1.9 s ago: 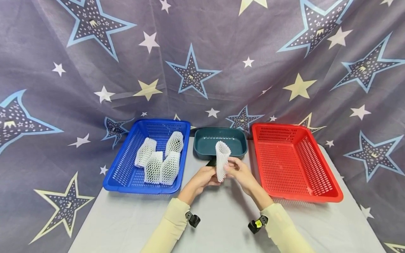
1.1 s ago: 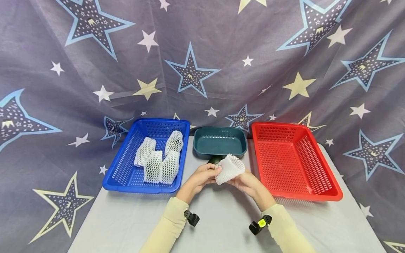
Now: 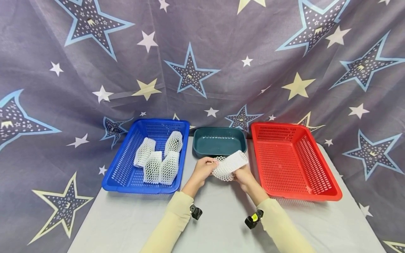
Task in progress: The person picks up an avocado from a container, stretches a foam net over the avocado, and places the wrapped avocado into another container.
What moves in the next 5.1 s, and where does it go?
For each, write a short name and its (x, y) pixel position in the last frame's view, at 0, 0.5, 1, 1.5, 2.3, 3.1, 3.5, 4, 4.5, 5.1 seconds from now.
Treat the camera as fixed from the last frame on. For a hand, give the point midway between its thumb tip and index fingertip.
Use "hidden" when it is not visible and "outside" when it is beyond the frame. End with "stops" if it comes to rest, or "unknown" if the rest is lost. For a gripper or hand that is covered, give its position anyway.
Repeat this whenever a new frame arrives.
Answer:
white foam net sleeve: (229, 166) (227, 161) (227, 160) (224, 162) (216, 161) (222, 164) stops
dark green avocado: (219, 162) (219, 162) (219, 162) (219, 162) (215, 169) (222, 173) stops
left hand: (213, 162) (210, 159) (208, 158) (206, 160) (200, 162) (208, 168) (207, 169) (206, 169) (209, 171) (207, 173)

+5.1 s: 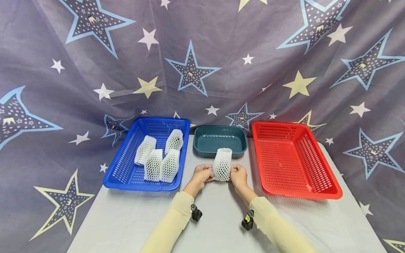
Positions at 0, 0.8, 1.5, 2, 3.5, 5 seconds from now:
white foam net sleeve: (222, 164) (222, 167) (222, 168) (220, 169) (222, 152) (220, 154)
dark green avocado: (221, 169) (221, 171) (222, 170) (220, 169) (222, 153) (220, 153)
left hand: (208, 171) (207, 170) (208, 171) (206, 171) (212, 157) (209, 155)
right hand: (224, 167) (223, 170) (224, 173) (224, 170) (218, 158) (222, 155)

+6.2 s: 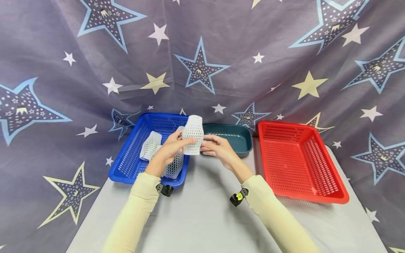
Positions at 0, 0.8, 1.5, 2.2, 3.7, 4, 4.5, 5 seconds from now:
white foam net sleeve: (193, 134) (167, 124) (166, 122) (166, 125) (167, 134) stops
dark green avocado: (193, 134) (167, 124) (166, 122) (166, 125) (166, 136) stops
left hand: (188, 135) (162, 124) (162, 124) (157, 123) (159, 133) (160, 134) (159, 132) (159, 128)
right hand: (197, 140) (182, 161) (181, 164) stops

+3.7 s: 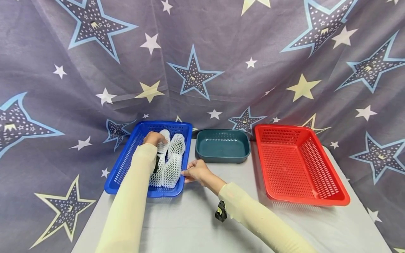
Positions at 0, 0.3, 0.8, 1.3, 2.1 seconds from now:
left hand: (155, 140) (157, 141) (155, 139) (155, 136) (156, 128)

